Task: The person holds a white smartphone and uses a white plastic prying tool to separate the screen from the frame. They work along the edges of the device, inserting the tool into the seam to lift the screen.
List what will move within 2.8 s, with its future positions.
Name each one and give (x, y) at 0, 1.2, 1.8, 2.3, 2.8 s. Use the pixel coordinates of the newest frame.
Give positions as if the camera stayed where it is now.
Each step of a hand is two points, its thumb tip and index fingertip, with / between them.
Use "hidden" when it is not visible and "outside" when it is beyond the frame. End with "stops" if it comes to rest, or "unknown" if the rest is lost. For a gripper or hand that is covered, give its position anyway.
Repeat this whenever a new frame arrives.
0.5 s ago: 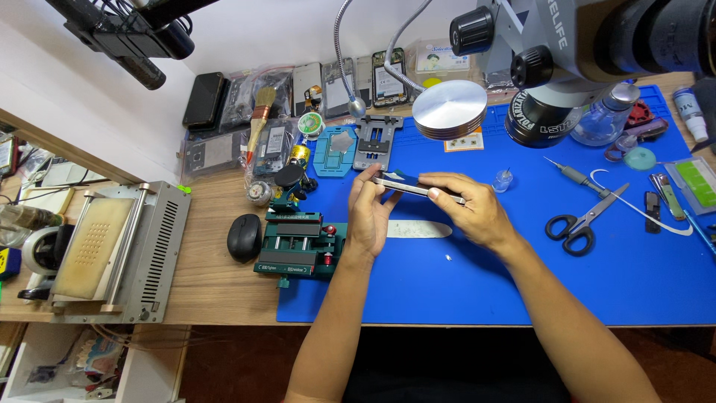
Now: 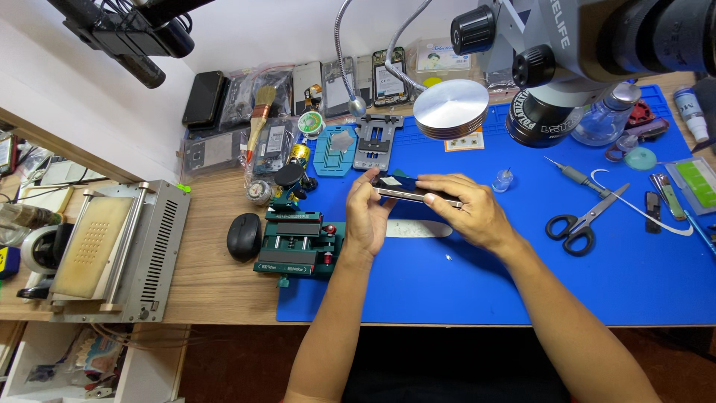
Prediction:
left hand: (381, 196)/(378, 167) (389, 174)/(383, 155) stops
right hand: (425, 197)/(418, 185) (425, 198)/(425, 170) stops

